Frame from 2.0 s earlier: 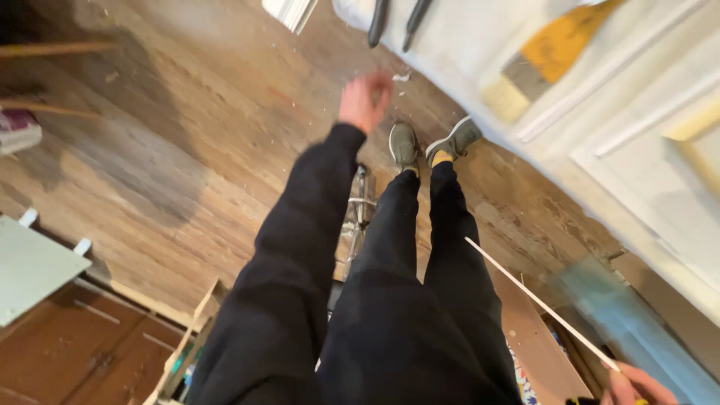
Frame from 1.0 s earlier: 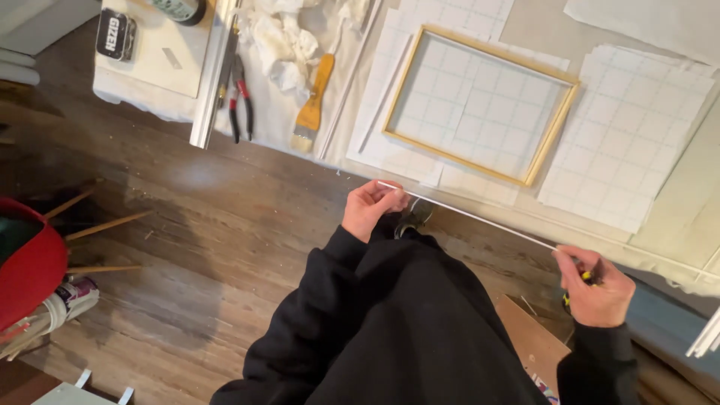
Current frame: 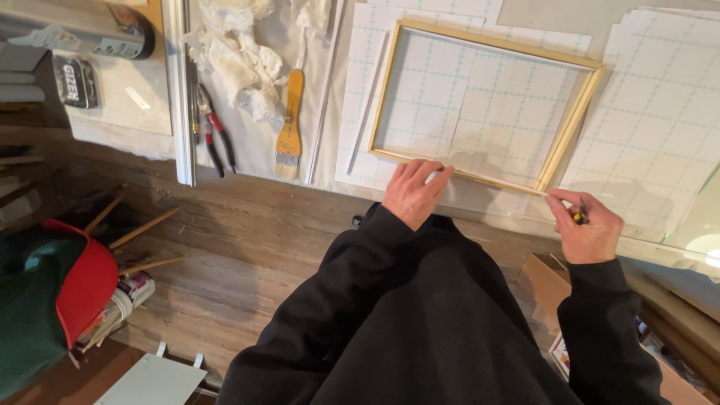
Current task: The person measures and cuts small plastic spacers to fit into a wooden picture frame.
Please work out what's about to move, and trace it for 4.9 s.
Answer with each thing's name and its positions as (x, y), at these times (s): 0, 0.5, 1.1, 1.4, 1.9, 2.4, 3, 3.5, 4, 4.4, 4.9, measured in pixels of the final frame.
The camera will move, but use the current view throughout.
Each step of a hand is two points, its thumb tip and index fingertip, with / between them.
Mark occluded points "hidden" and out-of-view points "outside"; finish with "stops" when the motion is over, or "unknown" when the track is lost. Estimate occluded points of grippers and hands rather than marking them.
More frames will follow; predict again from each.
thin white plastic spacer strip: (464, 175) (456, 165) (448, 160) (447, 157) (450, 158) (446, 156) (452, 175) (465, 269) (437, 287) (423, 271) (431, 271)
yellow and black utility knife: (577, 215) (570, 211) (566, 206) (563, 201) (563, 201) (552, 191) (588, 223) (538, 314) (502, 353) (495, 354) (484, 372)
left hand: (440, 183)/(449, 167) (492, 182)/(506, 178) (494, 179)/(514, 175) (492, 180)/(515, 174) (495, 179)/(516, 174) (492, 176)/(511, 170) (532, 204)/(537, 196) (492, 276)/(506, 269) (470, 326)/(481, 323) (468, 338)/(480, 333) (469, 360)/(479, 352)
right hand: (551, 198)/(553, 195) (547, 194)/(550, 188) (545, 191)/(549, 182) (544, 188)/(546, 178) (543, 190)/(545, 177) (536, 186)/(537, 176) (552, 219)/(561, 201) (547, 290)/(529, 282) (488, 333)/(492, 325) (480, 334)/(485, 323) (483, 351)/(484, 341)

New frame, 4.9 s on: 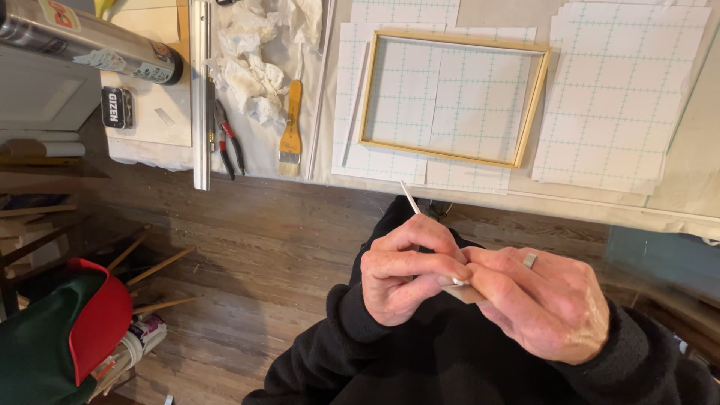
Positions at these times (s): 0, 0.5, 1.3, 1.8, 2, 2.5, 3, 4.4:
thin white plastic spacer strip: (419, 211) (415, 215) (376, 241) (380, 246) (383, 238) (403, 181) (407, 171) (412, 168)
yellow and black utility knife: (472, 295) (469, 301) (490, 296) (497, 286) (489, 277) (491, 274) (484, 212) (477, 207)
left hand: (457, 282)/(464, 271) (457, 290)/(461, 279) (460, 287)/(469, 274) (471, 283)/(478, 267) (475, 270)/(484, 254) (453, 193)/(467, 178) (458, 186)/(473, 170) (465, 187)/(478, 176)
right hand: (472, 283)/(467, 263) (472, 291)/(470, 269) (472, 289)/(473, 273) (477, 279)/(482, 274) (482, 269)/(483, 270) (498, 251)/(486, 240) (473, 214)/(494, 190) (468, 211)/(481, 188)

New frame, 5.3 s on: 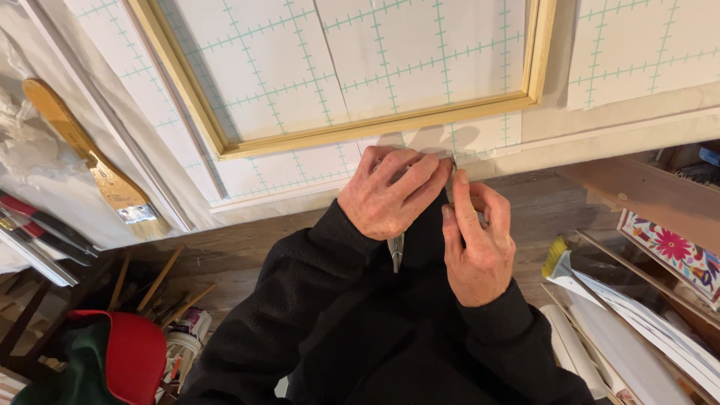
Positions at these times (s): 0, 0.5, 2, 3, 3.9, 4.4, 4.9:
thin white plastic spacer strip: (328, 186) (325, 188) (326, 190) (321, 193) outside (208, 360) (267, 374)
yellow and black utility knife: (459, 202) (451, 200) (450, 207) (481, 185) (438, 205) (429, 322) outside
left hand: (427, 186)/(443, 160) (427, 185)/(442, 161) (425, 191)/(440, 165) (422, 180)/(425, 167) outside (63, 358)/(37, 328) (112, 395)/(58, 398)
right hand: (449, 209)/(458, 175) (446, 207)/(456, 173) (447, 212)/(454, 175) (461, 167)/(472, 164) (414, 207)/(428, 196) (394, 325)/(385, 305) (373, 393)/(377, 389)

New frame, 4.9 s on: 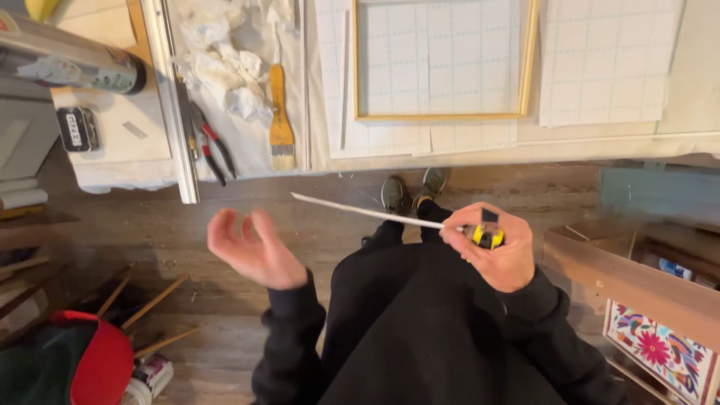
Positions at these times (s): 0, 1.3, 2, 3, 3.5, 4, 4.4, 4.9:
thin white plastic spacer strip: (380, 214) (387, 225) (388, 223) (346, 239) (342, 241) (341, 242) (348, 236) (385, 194)
yellow and black utility knife: (485, 234) (451, 292) (444, 311) (462, 293) (469, 289) (467, 278) (469, 263) (487, 240)
left hand: (277, 213)/(249, 203) (428, 282)/(433, 271) (423, 303)/(429, 288) (430, 292)/(435, 277) (436, 290)/(441, 271) (435, 279)/(443, 260) (438, 260)/(444, 246) (467, 216)/(482, 197)
right hand: (445, 231)/(450, 225) (443, 281)/(447, 270) (442, 301)/(447, 278) (461, 289)/(458, 277) (458, 283)/(459, 269) (450, 269)/(457, 263) (453, 256)/(454, 252) (495, 220)/(483, 228)

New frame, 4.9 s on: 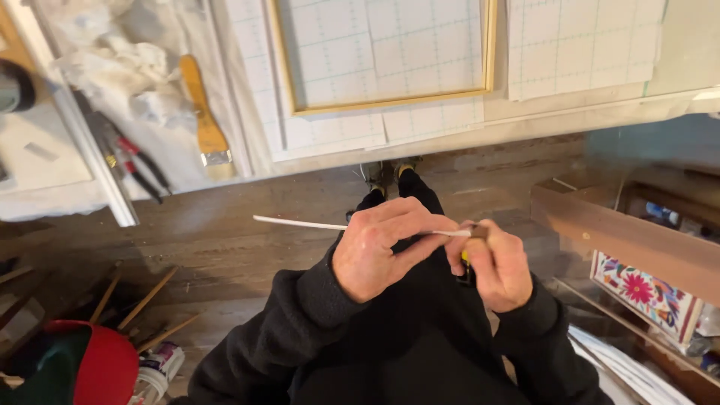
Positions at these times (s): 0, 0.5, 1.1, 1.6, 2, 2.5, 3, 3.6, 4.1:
thin white plastic spacer strip: (347, 227) (372, 144) (370, 144) (371, 146) stops
yellow and black utility knife: (468, 255) (486, 182) (483, 177) (469, 172) (465, 170) stops
left hand: (441, 244)/(455, 224) (438, 149)/(453, 126) (439, 149)/(452, 126) (441, 151)/(455, 129) stops
right hand: (474, 234)/(462, 242) (478, 177)/(477, 152) (472, 182)/(489, 143) (461, 176)/(472, 144) (459, 174)/(466, 142) stops

